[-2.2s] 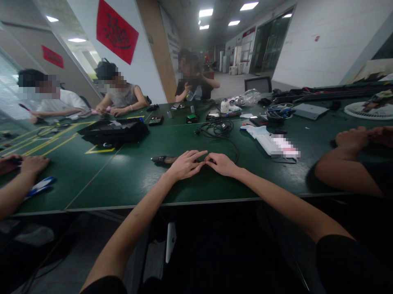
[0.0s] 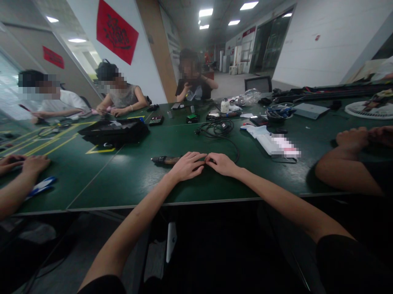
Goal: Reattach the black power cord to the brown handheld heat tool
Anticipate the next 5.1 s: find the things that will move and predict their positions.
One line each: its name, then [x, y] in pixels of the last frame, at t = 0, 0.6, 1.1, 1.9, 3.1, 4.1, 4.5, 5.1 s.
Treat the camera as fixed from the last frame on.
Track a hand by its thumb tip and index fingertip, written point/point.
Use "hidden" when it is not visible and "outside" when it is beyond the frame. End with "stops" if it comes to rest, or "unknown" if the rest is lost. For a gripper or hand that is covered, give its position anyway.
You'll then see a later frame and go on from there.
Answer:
brown handheld heat tool: [173, 161] [173, 161] [147, 159] [130, 163] [167, 159] [169, 164] [169, 166] [173, 166]
left hand: [201, 167]/[205, 164] [205, 168]/[206, 165] [178, 153]/[176, 152] [161, 152]/[163, 150] [188, 164]/[187, 155] [195, 169]/[194, 159] [195, 169]/[195, 161] [199, 172]/[199, 164]

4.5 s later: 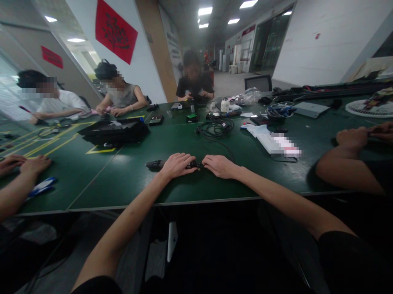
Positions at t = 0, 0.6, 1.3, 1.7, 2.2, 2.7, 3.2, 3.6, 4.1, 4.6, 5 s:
brown handheld heat tool: [170, 165] [173, 166] [162, 163] [162, 163] [162, 163] [168, 165] stops
left hand: [196, 169]/[195, 160] [200, 172]/[200, 163] [191, 159]/[189, 153] [191, 159]/[189, 154] [191, 159]/[189, 153] [194, 167]/[194, 161] [195, 167]/[196, 162] [196, 167]/[198, 164] stops
right hand: [206, 166]/[204, 166] [205, 164]/[205, 160] [211, 151]/[211, 153] [218, 144]/[218, 146] [216, 145]/[215, 148] [207, 163]/[205, 164] [204, 165]/[204, 165] stops

